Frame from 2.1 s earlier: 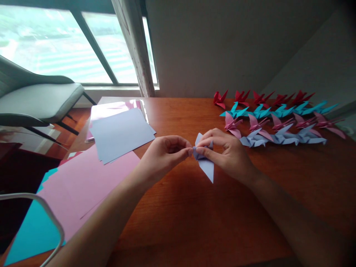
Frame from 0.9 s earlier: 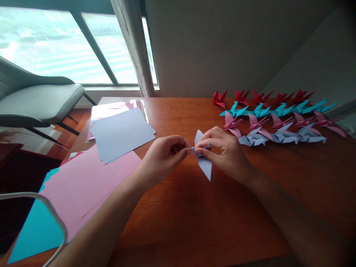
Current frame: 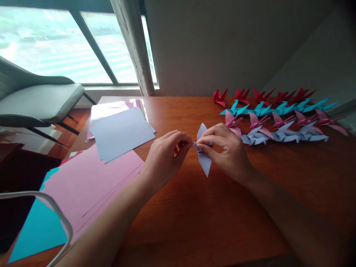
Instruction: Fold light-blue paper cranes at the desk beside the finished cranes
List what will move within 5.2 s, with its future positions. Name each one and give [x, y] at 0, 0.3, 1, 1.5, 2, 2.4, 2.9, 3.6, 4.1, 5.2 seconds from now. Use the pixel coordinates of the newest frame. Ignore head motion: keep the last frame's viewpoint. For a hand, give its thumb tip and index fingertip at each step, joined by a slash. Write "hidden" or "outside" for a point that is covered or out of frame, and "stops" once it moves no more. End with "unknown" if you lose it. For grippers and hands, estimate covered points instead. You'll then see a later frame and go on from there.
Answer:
light-blue paper crane: [203, 149] [203, 148] [203, 150] [203, 151] [203, 151] [203, 152] [203, 152] [202, 155] [202, 155] [203, 158]
left hand: [189, 145]/[191, 147] [192, 144]/[194, 147] [192, 145]/[195, 148] [193, 148]/[195, 152] [196, 147]/[194, 151] [195, 148]/[193, 151] [200, 147]/[198, 151] [196, 148]/[195, 152] [197, 147]/[197, 152] [199, 153]/[197, 159]

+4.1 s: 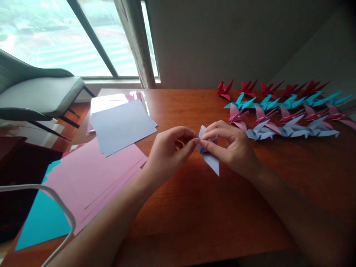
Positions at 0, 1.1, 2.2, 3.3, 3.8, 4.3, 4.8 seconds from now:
light-blue paper crane: [206, 149] [207, 152] [203, 142] [201, 132] [202, 132] [206, 131] [213, 136]
left hand: [200, 141]/[200, 145] [202, 147]/[200, 153] [195, 139]/[197, 140] [195, 141]/[193, 147] [200, 141]/[197, 147] [203, 138]/[200, 143] [205, 146]/[202, 153]
right hand: [201, 143]/[202, 146] [201, 141]/[203, 144] [206, 131]/[205, 135] [214, 123]/[215, 116] [212, 122]/[209, 132] [220, 118]/[216, 128] [232, 114]/[226, 133]

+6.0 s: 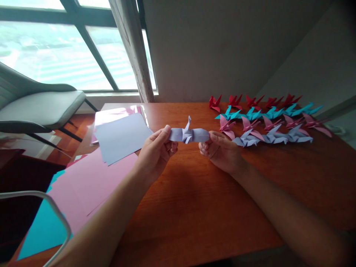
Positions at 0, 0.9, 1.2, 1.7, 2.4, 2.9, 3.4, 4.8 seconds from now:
light-blue paper crane: [188, 135] [187, 134] [185, 135] [187, 139] [196, 135] [328, 159] [333, 131] [319, 130]
left hand: [173, 126]/[173, 138] [169, 128]/[166, 123] [176, 136]/[176, 138] [177, 139]/[180, 141] [177, 142]/[179, 144] stops
right hand: [210, 134]/[209, 143] [202, 135]/[198, 138] [197, 140]/[192, 144] [197, 137]/[197, 134] [203, 138]/[202, 138] [334, 167]/[329, 166] [337, 131]/[329, 136] [319, 133]/[320, 133]

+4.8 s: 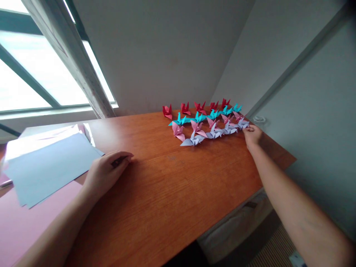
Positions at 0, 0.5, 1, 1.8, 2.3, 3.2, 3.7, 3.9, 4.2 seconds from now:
light-blue square paper sheet: [55, 166] [55, 166] [55, 166] [55, 166] [55, 166] [44, 175] [41, 169] [40, 167] [38, 163]
left hand: [130, 159]/[132, 158] [130, 159]/[132, 158] [130, 159]/[133, 159] [133, 163]/[137, 158] [131, 159]/[137, 153] [97, 165]/[100, 161] unknown
right hand: [244, 127]/[244, 126] [258, 135]/[261, 125] [140, 158]/[126, 157] [132, 155]/[125, 153] [133, 155]/[126, 149] [131, 157]/[127, 155] [131, 157]/[125, 155] stops

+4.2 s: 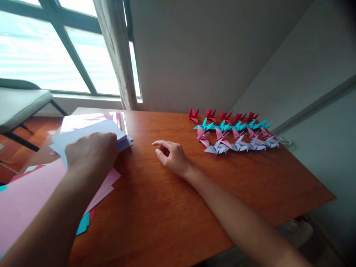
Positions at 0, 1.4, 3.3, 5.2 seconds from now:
light-blue square paper sheet: [86, 137] [157, 150] [159, 137] [158, 135]
left hand: [114, 145]/[112, 148] [141, 135]/[141, 136] [150, 143]/[149, 138] [154, 141]/[152, 133]
right hand: [157, 151]/[151, 147] [173, 135]/[172, 137] [174, 139]/[171, 134] [167, 138]/[159, 136]

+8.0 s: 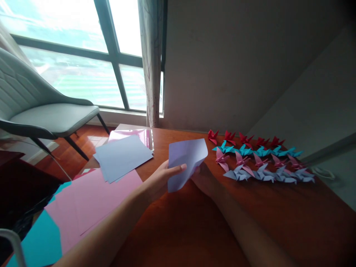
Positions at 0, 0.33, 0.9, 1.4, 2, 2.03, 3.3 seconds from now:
light-blue square paper sheet: [184, 160] [185, 161] [187, 165] [189, 166] [186, 163] [187, 163] [190, 163]
left hand: [188, 166]/[191, 163] [185, 162]/[189, 159] [181, 160]/[193, 175] [194, 177]/[194, 173] [187, 166]/[188, 173] [187, 167]/[189, 173] [193, 167]/[193, 176]
right hand: [196, 167]/[185, 165] [193, 165]/[181, 159] [196, 170]/[184, 170] [194, 167]/[183, 167] [192, 166]/[183, 169] [191, 166]/[183, 170] [189, 162]/[191, 164]

